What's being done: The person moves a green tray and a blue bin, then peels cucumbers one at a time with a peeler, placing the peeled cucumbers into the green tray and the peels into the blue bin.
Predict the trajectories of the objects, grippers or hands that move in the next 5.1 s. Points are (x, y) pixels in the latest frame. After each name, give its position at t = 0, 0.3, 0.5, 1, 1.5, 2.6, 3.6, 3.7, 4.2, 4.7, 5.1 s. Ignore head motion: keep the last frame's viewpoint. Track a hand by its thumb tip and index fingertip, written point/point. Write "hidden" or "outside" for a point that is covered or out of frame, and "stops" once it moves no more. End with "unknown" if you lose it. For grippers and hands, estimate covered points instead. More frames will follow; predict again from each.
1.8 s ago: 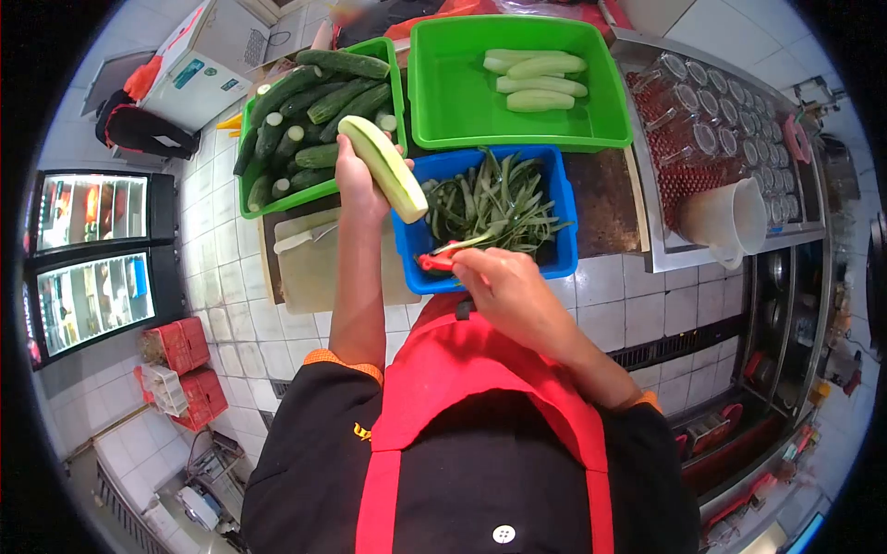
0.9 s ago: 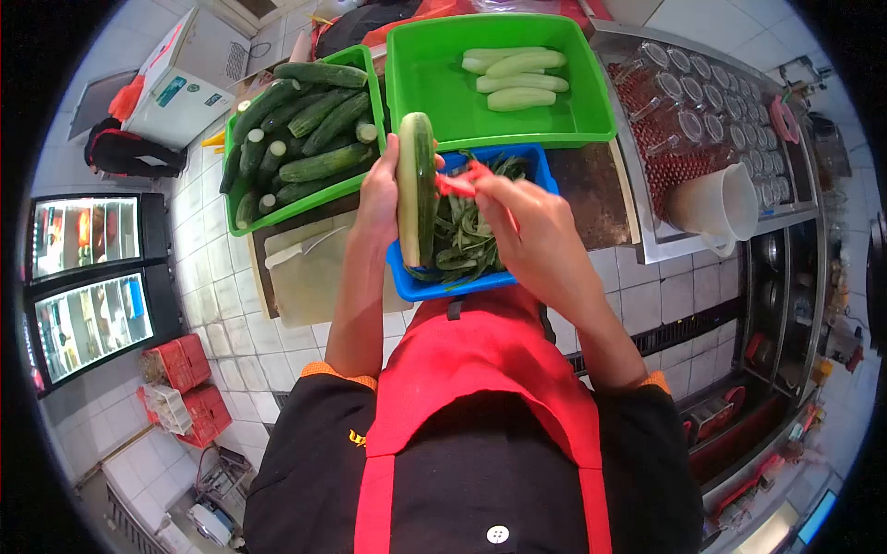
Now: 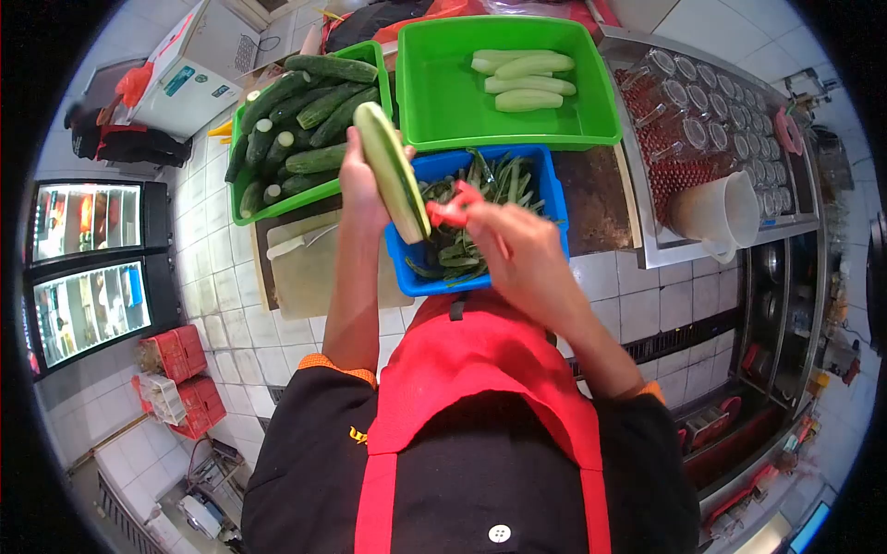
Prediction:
red vegetable peeler: (453, 208) (436, 133) (437, 235) (464, 144) (441, 263) (551, 263) (516, 196) (515, 198) (474, 202) (480, 116) (466, 124)
slender cucumber: (392, 172) (425, 203) (387, 179) (436, 204) (392, 177) (460, 98) stops
thick cucumber: (258, 144) (258, 144) (258, 144) (258, 144) (258, 144) (258, 144) (258, 142) (251, 149) (274, 159) (446, 192) (441, 187)
left hand: (353, 128)/(395, 125) (397, 142)/(429, 136) (342, 142)/(384, 138) (410, 145)/(450, 153) (342, 140)/(384, 133) (336, 103)/(336, 99) (266, 157)/(253, 129) (263, 157)/(249, 133) (236, 135)/(281, 115) (421, 129)/(458, 124) (406, 133)/(436, 121)
right hand: (474, 226)/(472, 218) (460, 150)/(459, 143) (457, 253)/(456, 250) (488, 163)/(486, 159) (465, 267)/(464, 257) (554, 263)/(550, 268) (507, 225)/(510, 181) (502, 222)/(509, 181) (492, 220)/(485, 212) (500, 147)/(497, 127) (492, 147)/(488, 132)

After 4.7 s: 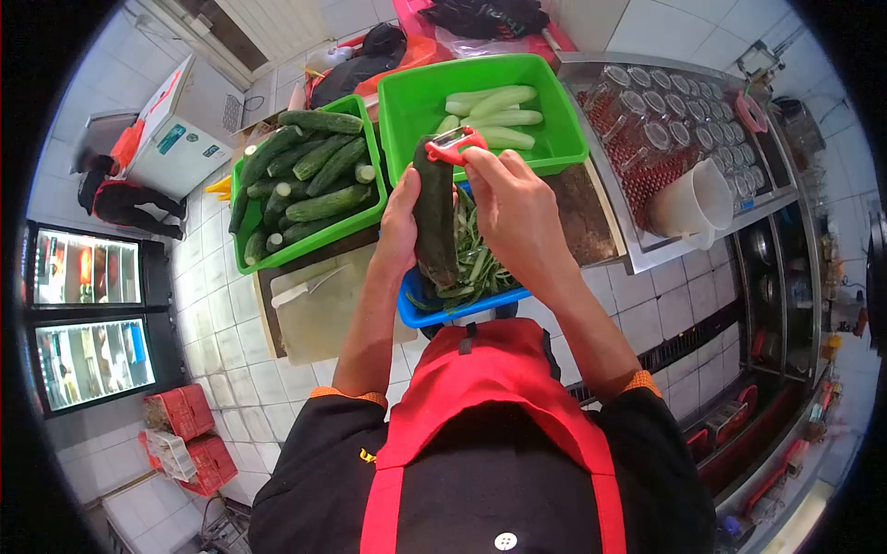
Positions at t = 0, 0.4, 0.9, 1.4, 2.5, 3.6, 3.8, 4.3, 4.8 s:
red vegetable peeler: (456, 145) (445, 154) (449, 282) (432, 144) (422, 251) (441, 158) (423, 143) (437, 215) (418, 233)
thick cucumber: (435, 212) (431, 210) (356, 180) (418, 213) (370, 195) (412, 206) (415, 206) (373, 187) (365, 195)
left hand: (408, 166)/(440, 159) (396, 171)/(420, 159) (309, 168)/(342, 143) (379, 169)/(418, 172) (325, 172)/(367, 168) (378, 156)/(419, 165) (380, 156)/(422, 163) (326, 153)/(371, 146) (321, 167)/(358, 160)
right hand: (476, 170)/(471, 153) (469, 172)/(465, 159) (465, 286)/(461, 278) (453, 160)/(449, 148) (442, 258)/(441, 253) (462, 174)/(460, 164) (444, 154)/(440, 145) (458, 228)/(455, 221) (439, 250)/(438, 247)

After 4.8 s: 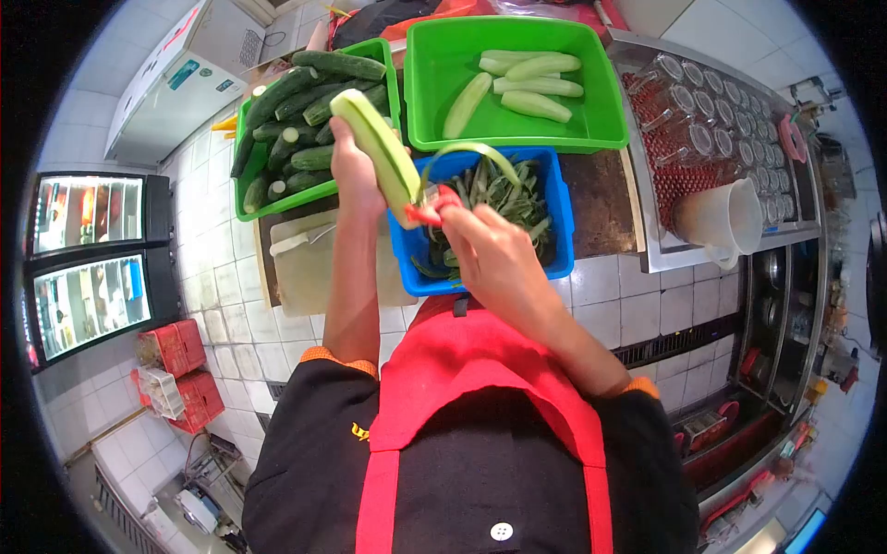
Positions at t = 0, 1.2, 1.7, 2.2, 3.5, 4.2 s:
red vegetable peeler: (434, 208) (491, 164) (471, 145) (472, 205) (445, 204) (444, 225)
thick cucumber: (378, 157) (447, 198) (436, 201) (419, 183) (399, 181) (397, 166)
left hand: (332, 118)/(375, 112) (417, 128)/(460, 145) (420, 130)/(459, 135) (380, 120)/(428, 117) (359, 132)/(402, 127) (345, 123)/(388, 113)
right hand: (455, 230)/(455, 226) (514, 191)/(513, 184) (496, 171)/(494, 164) (496, 226)/(493, 225) (474, 212)/(472, 212) (464, 244)/(465, 238)

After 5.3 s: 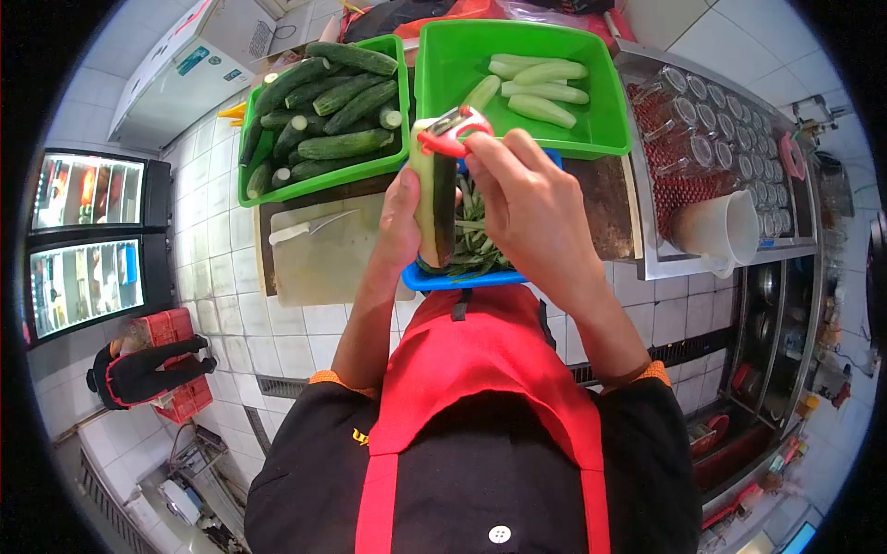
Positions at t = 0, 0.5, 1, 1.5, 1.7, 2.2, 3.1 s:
red vegetable peeler: (453, 134) (458, 214) (423, 157) (460, 203) (458, 136) (457, 270) (523, 234)
thick cucumber: (434, 194) (395, 168) (405, 181) (407, 180) (432, 202) (387, 142) (474, 100)
left hand: (392, 164)/(444, 159) (354, 136)/(403, 125) (370, 153)/(405, 145) (365, 137)/(414, 133) (398, 152)/(443, 156) (340, 110)/(383, 99) (271, 168)/(261, 164)
right hand: (478, 162)/(472, 139) (479, 234)/(479, 230) (445, 170)/(449, 166) (484, 218)/(483, 211) (477, 153)/(478, 143) (468, 275)/(468, 269) (529, 236)/(527, 234)

